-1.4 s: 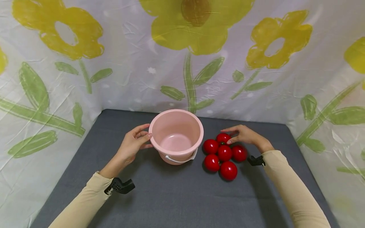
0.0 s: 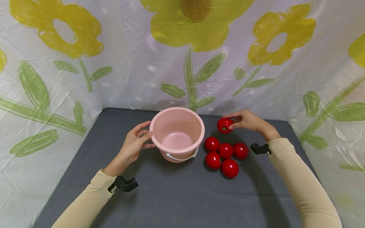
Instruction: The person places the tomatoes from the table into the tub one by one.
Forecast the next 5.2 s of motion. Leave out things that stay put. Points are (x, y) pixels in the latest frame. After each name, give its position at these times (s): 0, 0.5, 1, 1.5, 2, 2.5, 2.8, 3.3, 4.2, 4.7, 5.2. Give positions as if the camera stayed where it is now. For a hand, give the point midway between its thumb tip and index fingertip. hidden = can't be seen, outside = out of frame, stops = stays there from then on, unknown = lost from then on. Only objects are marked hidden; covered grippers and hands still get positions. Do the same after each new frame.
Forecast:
red tomato: (225, 125) (216, 115) (199, 115) (179, 127) (185, 146) stops
red tomato: (212, 144) (212, 144) (212, 144) (212, 144) (212, 144) (212, 144) (212, 144) (212, 144) (211, 145) (211, 145) (215, 135)
right hand: (222, 123) (214, 113) (196, 112) (174, 122) (170, 122) (181, 115) (199, 111) (212, 128) (207, 142) (207, 142) (209, 132)

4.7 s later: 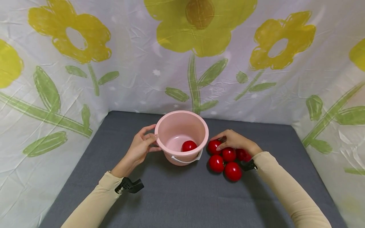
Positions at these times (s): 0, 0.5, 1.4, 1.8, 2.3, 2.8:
red tomato: (214, 148) (218, 137) (214, 113) (202, 112) (188, 114) (178, 121)
right hand: (210, 144) (212, 134) (210, 109) (197, 109) (182, 110) (172, 117)

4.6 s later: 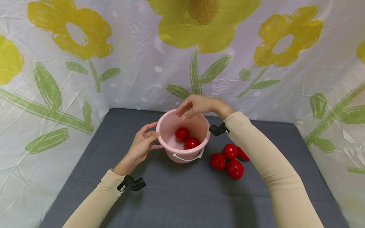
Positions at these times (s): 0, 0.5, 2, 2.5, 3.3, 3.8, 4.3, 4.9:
red tomato: (230, 151) (230, 151) (230, 151) (231, 152) (229, 145) (230, 136) (227, 124) (217, 113)
right hand: (177, 116) (198, 113) (225, 144) (223, 149) (223, 142) (222, 132) (220, 121) (211, 109)

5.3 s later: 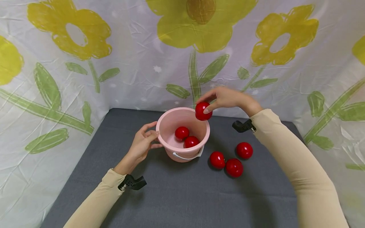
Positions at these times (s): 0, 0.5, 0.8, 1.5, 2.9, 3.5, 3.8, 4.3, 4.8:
red tomato: (204, 111) (189, 115) (183, 119) (177, 126) (176, 146) stops
right hand: (197, 108) (182, 111) (176, 114) (169, 122) (169, 124) (181, 113) (194, 113) (217, 119) (229, 131)

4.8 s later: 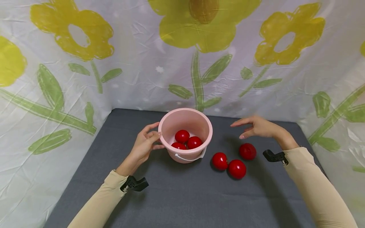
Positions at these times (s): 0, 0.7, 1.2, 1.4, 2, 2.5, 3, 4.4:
red tomato: (248, 152) (247, 152) (246, 151) (246, 149) (243, 135) (235, 125) (227, 117) (200, 112)
right hand: (232, 132) (239, 150) (239, 150) (238, 147) (235, 133) (228, 123) (221, 115) (193, 109)

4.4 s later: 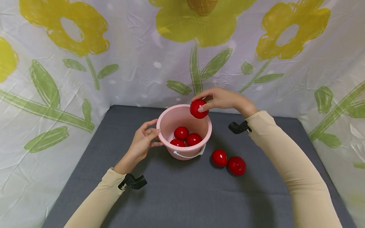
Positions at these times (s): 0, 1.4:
red tomato: (199, 109) (178, 116)
right hand: (192, 106) (170, 113)

